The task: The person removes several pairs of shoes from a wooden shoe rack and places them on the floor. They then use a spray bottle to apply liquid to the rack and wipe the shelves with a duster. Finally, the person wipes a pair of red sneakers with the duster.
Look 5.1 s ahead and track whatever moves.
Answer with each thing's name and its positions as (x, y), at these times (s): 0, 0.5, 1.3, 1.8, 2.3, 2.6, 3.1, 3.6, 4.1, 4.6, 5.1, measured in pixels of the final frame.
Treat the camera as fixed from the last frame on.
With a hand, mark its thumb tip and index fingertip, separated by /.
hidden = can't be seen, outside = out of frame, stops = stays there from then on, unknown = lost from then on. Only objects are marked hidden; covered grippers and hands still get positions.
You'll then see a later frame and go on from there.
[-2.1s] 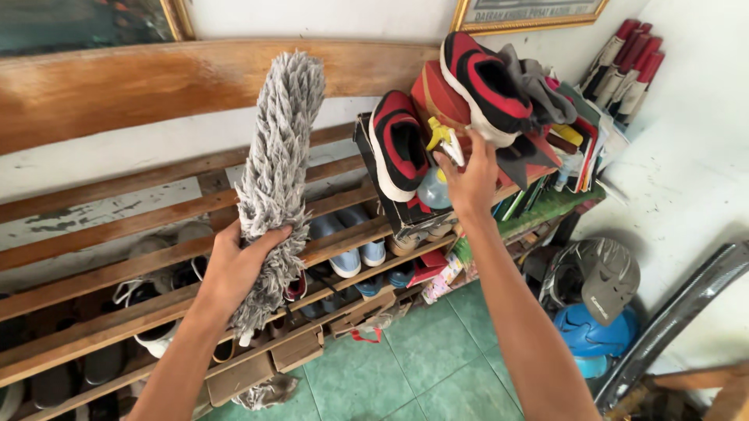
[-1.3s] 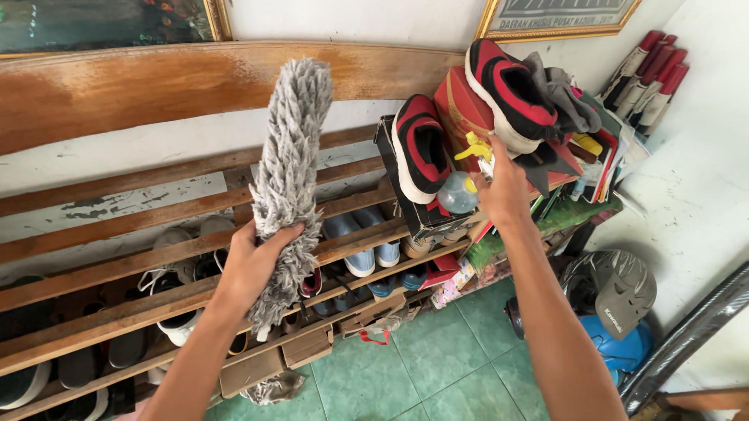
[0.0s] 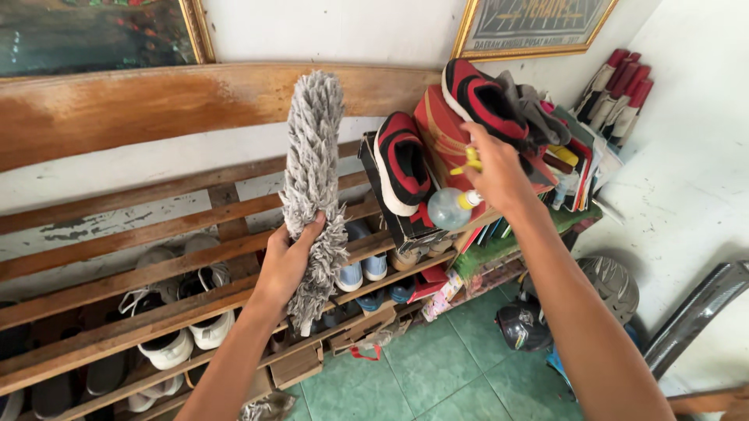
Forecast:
gray fluffy duster: (311, 196) (321, 193) (356, 212) (262, 233) (136, 313) (170, 300) (158, 280) (24, 306) outside outside outside
left hand: (321, 219)/(326, 223) (329, 211)/(334, 216) (215, 327)/(226, 314) outside/(24, 390) outside outside outside outside outside outside outside
right hand: (464, 171)/(465, 129) (452, 185)/(464, 144) (364, 259)/(368, 263) (307, 289)/(305, 293) (232, 332)/(249, 346) (206, 354)/(214, 367) (177, 347)/(181, 359) (99, 352)/(111, 354) (90, 328)/(108, 339) (75, 317)/(87, 328) (78, 373)/(86, 377)

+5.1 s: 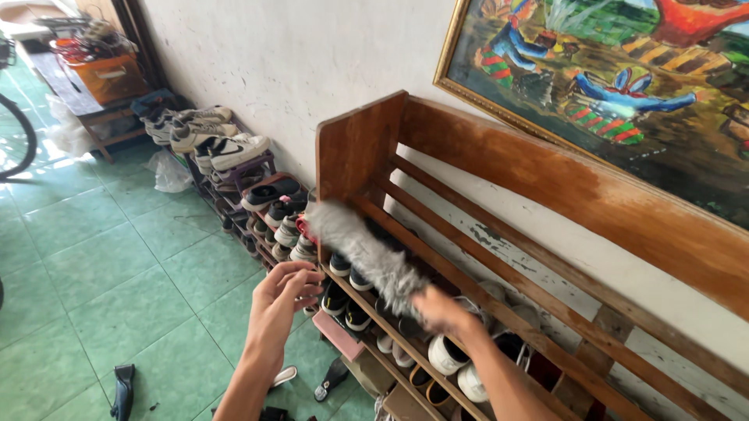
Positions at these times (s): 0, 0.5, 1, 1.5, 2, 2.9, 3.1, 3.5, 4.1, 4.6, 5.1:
gray fluffy duster: (369, 257) (342, 303) (389, 330) (482, 341) (470, 361) outside (557, 393) (491, 333) (561, 341) outside outside
left hand: (301, 272)/(313, 269) (307, 276)/(319, 272) (316, 273)/(329, 273) (411, 308)/(422, 308) (500, 335)/(508, 336) (529, 351)/(535, 352) (530, 349)/(534, 350) (485, 331)/(492, 332) (403, 247)/(412, 250) (436, 254)/(444, 262) (453, 260)/(461, 266)
right hand: (422, 296)/(420, 301) (410, 364)/(406, 362) (446, 411)/(447, 417) outside outside outside outside outside (534, 401)/(522, 411) outside outside

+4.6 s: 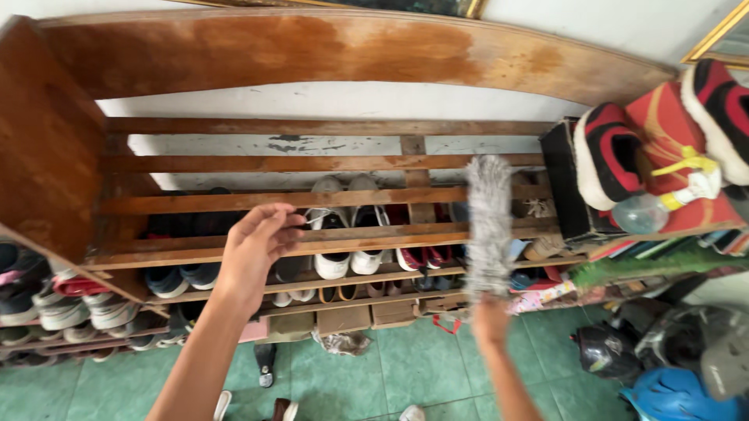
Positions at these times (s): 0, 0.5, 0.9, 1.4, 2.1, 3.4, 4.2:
gray fluffy duster: (489, 228) (472, 225) (394, 239) (331, 231) (246, 230) (416, 220) (510, 225)
left hand: (279, 213)/(292, 212) (300, 204)/(311, 203) (347, 203)/(357, 199) (269, 245)/(275, 236) (39, 325)/(55, 311) (326, 201)/(335, 197) (387, 196)/(392, 194)
right hand: (476, 289)/(478, 297) (510, 287)/(516, 286) (455, 273)/(462, 278) (402, 259)/(418, 256) (322, 240)/(344, 239) (475, 268)/(479, 271) (529, 288)/(527, 295)

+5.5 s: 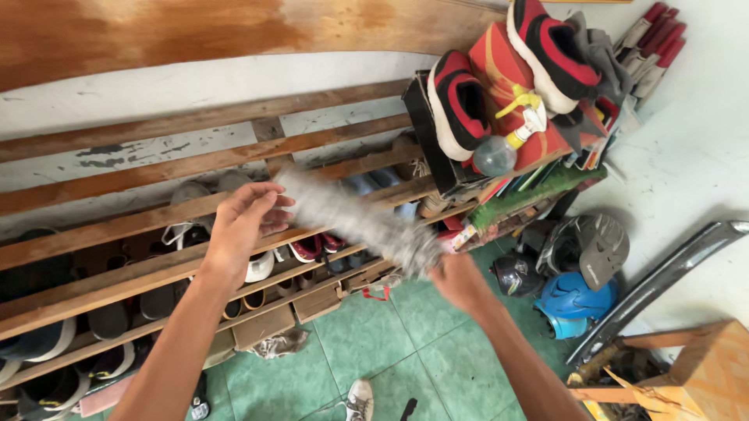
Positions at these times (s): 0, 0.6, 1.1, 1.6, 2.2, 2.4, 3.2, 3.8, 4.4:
gray fluffy duster: (360, 221) (342, 171) (366, 138) (351, 172) (209, 212) (210, 208) outside (12, 268) outside
left hand: (270, 195)/(282, 192) (214, 186)/(226, 182) (198, 201)/(210, 195) (165, 229)/(177, 221) (4, 319)/(10, 293) outside outside outside outside
right hand: (431, 266)/(439, 269) (387, 215)/(395, 220) (387, 191)/(388, 205) (367, 221)/(372, 225) (270, 261)/(274, 264) (249, 262)/(260, 267) (95, 309)/(115, 306) (135, 288)/(138, 294) (103, 252)/(116, 258)

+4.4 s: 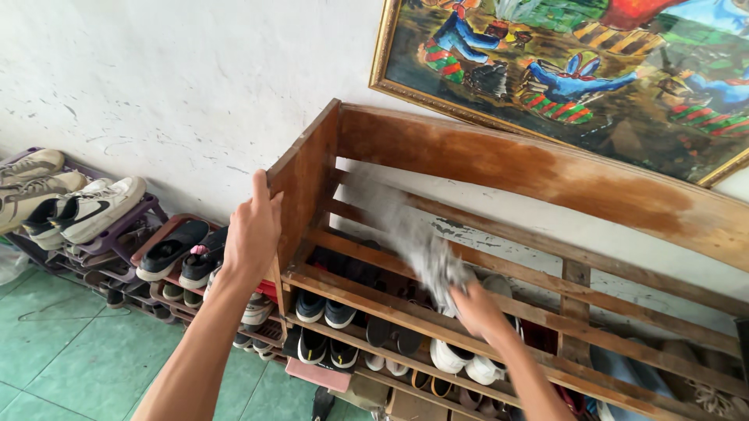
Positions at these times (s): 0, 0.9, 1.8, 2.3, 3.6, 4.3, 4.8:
gray fluffy duster: (413, 237) (445, 288) (540, 363) (705, 391) (562, 343) (613, 355) (454, 278)
left hand: (280, 195)/(265, 186) (281, 248)/(245, 224) (511, 313)/(500, 310) (602, 342)/(591, 336) (532, 303)/(522, 311) (460, 313)/(461, 301) (385, 300)/(390, 291)
right hand: (452, 289)/(451, 297) (484, 360)/(492, 381) outside outside outside outside (443, 338)/(444, 351)

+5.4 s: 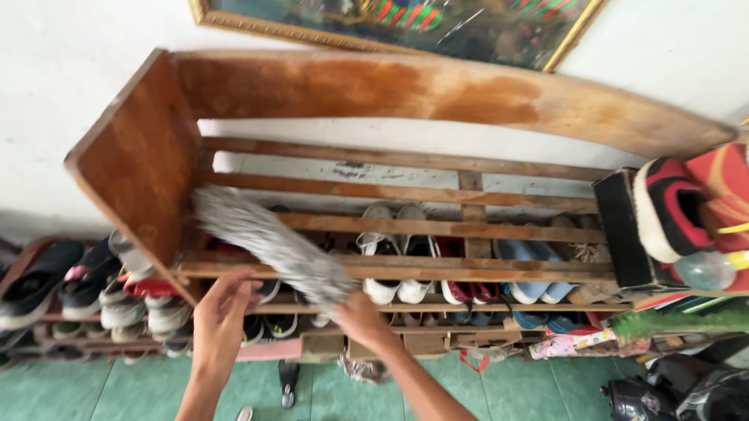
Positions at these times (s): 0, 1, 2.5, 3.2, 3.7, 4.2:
gray fluffy duster: (273, 244) (546, 265) (510, 266) (346, 263) (314, 251) (474, 275)
left hand: (247, 287)/(252, 274) (458, 242)/(459, 235) (413, 267)/(415, 260) (230, 264)/(238, 255) (192, 270)/(199, 260) (350, 248)/(354, 242)
right hand: (338, 309)/(339, 315) (571, 327)/(574, 331) (523, 333)/(523, 332) (428, 291)/(436, 288) (403, 259)/(402, 266) (544, 308)/(551, 305)

